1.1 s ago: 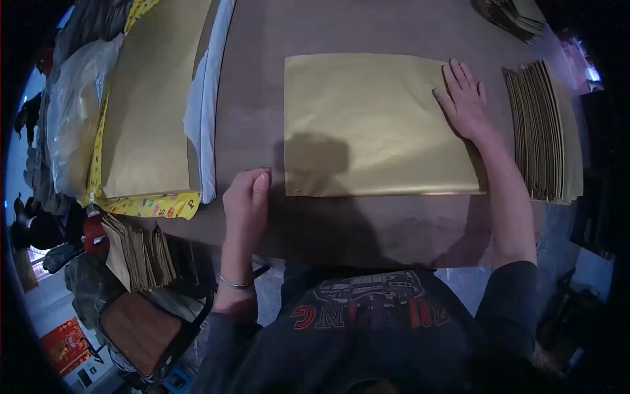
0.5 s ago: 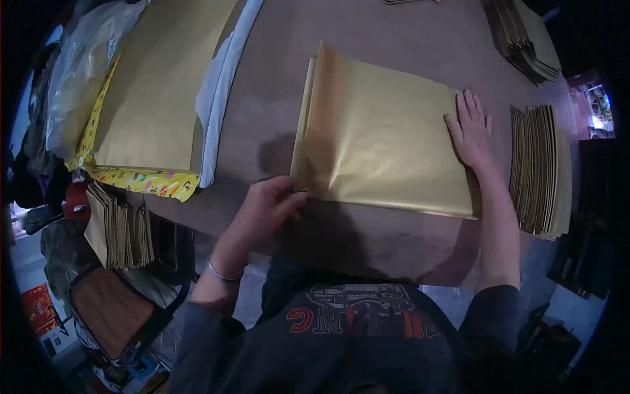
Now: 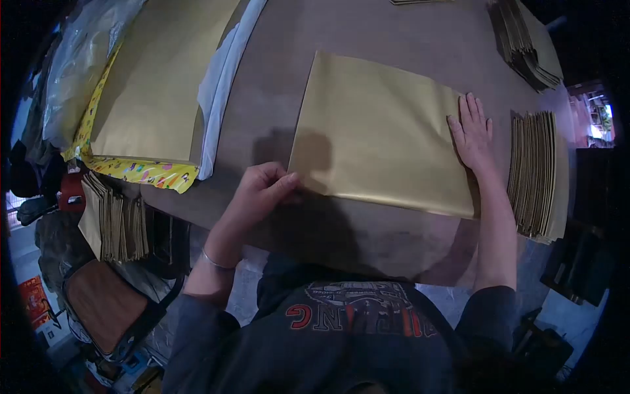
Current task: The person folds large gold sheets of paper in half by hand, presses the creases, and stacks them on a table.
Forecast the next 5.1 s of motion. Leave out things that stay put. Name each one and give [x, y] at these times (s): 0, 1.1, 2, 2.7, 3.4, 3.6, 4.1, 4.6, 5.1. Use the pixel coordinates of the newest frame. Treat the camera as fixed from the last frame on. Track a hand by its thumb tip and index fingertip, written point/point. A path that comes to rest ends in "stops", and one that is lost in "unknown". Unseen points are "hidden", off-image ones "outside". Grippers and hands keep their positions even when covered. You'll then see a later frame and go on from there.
large folded gold paper sheet: [388, 136] [385, 135] [410, 138] [416, 149] [407, 143] [405, 142] [409, 142] [408, 141] [401, 140]
left hand: [297, 178]/[293, 186] [341, 95]/[336, 60] [334, 182]/[349, 146] unknown
right hand: [450, 118]/[464, 97] [451, 119]/[465, 98] [348, 158]/[365, 117] [435, 192]/[452, 166] [451, 196]/[466, 172] [449, 195]/[465, 173] [386, 224]/[398, 188] [453, 148]/[466, 123] [456, 122]/[474, 103]

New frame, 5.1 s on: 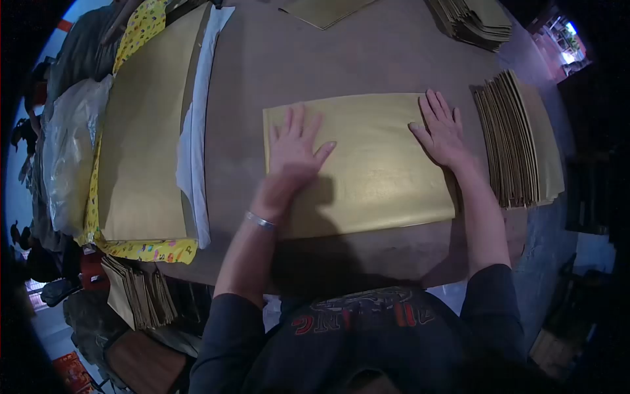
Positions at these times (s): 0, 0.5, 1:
left hand: [332, 146]/[317, 116] [262, 116]/[250, 106] [268, 135]/[272, 138]

